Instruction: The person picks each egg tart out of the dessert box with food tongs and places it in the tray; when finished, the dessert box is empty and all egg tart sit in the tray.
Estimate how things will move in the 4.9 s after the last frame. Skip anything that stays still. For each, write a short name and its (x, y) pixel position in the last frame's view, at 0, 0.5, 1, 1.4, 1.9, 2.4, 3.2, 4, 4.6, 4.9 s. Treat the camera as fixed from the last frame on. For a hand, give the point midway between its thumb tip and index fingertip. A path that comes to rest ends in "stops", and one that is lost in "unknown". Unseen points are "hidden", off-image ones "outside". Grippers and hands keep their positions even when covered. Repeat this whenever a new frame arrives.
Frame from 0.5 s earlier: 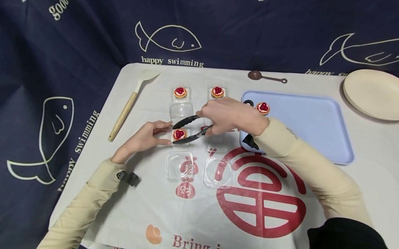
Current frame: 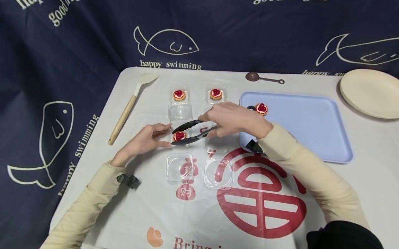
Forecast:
black and steel food tongs: (199, 129) (236, 119) (314, 114) (320, 120) (316, 120) (321, 122) (311, 121) (256, 91) (237, 87) (235, 86)
egg tart with red berries: (180, 137) (208, 121) (283, 105) (294, 112) (292, 111) stops
left hand: (174, 136) (173, 136) (173, 136) (173, 136) (174, 136) (172, 133) (209, 88) (215, 93) (214, 97) (214, 98)
right hand: (208, 130) (247, 121) (326, 117) (335, 124) (332, 125) (337, 127) (327, 126) (269, 92) (250, 86) (246, 85)

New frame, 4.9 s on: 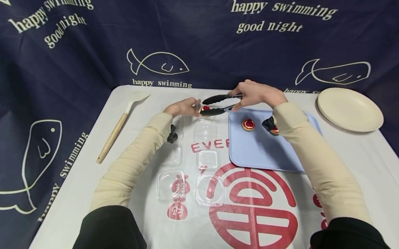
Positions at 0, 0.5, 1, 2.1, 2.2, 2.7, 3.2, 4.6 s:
black and steel food tongs: (223, 104) (221, 105) (246, 110) (275, 147) (275, 148) (276, 148) (270, 145) (188, 103)
egg tart with red berries: (206, 109) (206, 109) (221, 109) (250, 146) stops
left hand: (204, 115) (203, 115) (204, 113) (204, 112) (204, 110) (204, 104) (176, 99) (167, 109)
right hand: (234, 102) (232, 105) (257, 112) (287, 151) (287, 152) (289, 152) (283, 149) (199, 102)

